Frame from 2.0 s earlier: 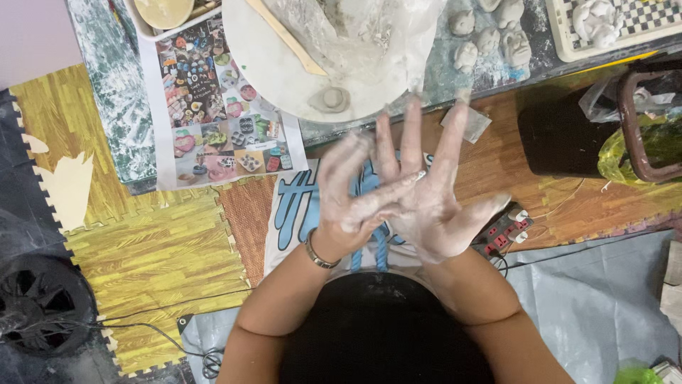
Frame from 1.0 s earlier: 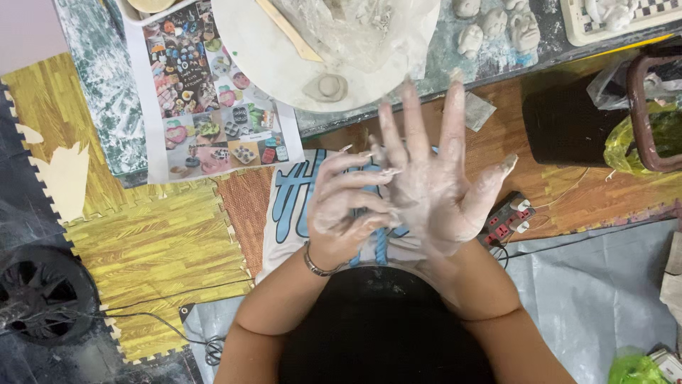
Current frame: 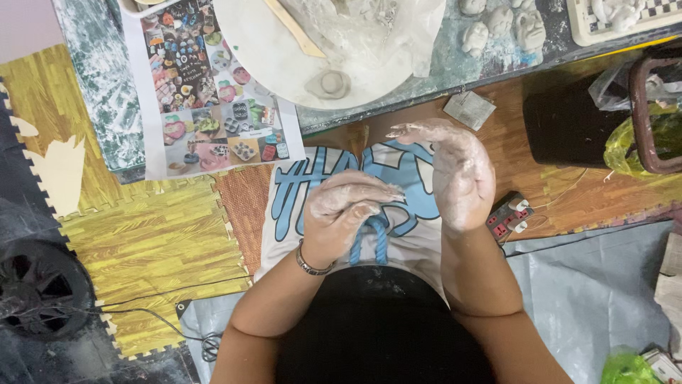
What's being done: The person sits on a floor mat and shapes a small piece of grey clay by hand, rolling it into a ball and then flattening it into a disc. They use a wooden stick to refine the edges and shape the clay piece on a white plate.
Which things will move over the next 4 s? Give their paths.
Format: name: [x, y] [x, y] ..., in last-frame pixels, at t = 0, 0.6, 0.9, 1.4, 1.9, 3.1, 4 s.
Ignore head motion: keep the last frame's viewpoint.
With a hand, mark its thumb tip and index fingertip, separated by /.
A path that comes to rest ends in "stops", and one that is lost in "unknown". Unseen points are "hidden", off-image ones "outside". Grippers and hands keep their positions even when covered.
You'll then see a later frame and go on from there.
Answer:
wooden modelling tool with angled tip: [290, 22] [290, 22] outside [275, 1] hidden [441, 109] [439, 48]
left hand: [377, 207]/[386, 201] [327, 182]/[324, 159] [328, 187]/[306, 148] [315, 183]/[301, 155] [316, 183]/[297, 154] [300, 117]/[291, 95] [345, 96]/[356, 71]
right hand: [467, 171]/[426, 134] [310, 48]/[309, 2] [309, 46]/[298, 6] [278, 9]/[300, 14] [289, 1]/outside [402, 103]/[403, 94] [398, 53]/[397, 54]

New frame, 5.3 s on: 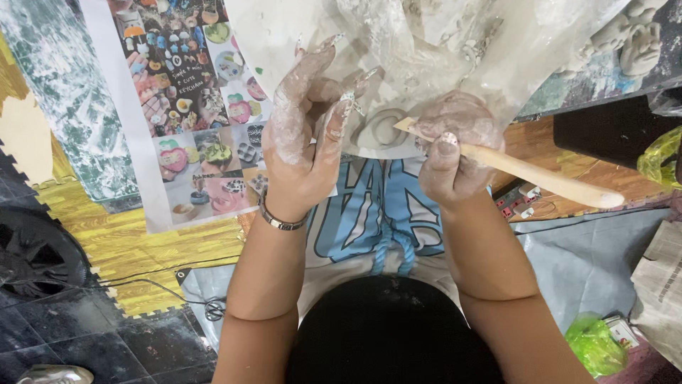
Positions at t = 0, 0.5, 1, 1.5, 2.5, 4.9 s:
wooden modelling tool with angled tip: [508, 164] [505, 164] [529, 151] [380, 20] [334, 40] [334, 40]
left hand: [340, 111]/[319, 68] [344, 110]/[322, 65] [343, 111]/[310, 61] [310, 162]/[278, 115] [353, 238]/[317, 148] [353, 155]/[314, 100]
right hand: [444, 137]/[434, 126] [439, 137]/[434, 126] [465, 127]/[460, 118] [349, 71]/[384, 20] [370, 258]/[364, 225] unknown

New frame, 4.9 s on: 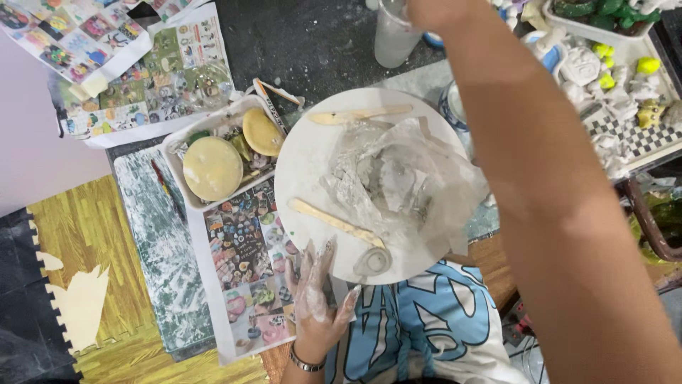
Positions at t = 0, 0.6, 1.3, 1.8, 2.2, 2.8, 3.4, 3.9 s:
left hand: [356, 286]/[322, 253] [353, 288]/[321, 253] [350, 299]/[316, 265] [353, 310]/[322, 274] [355, 311]/[327, 274] stops

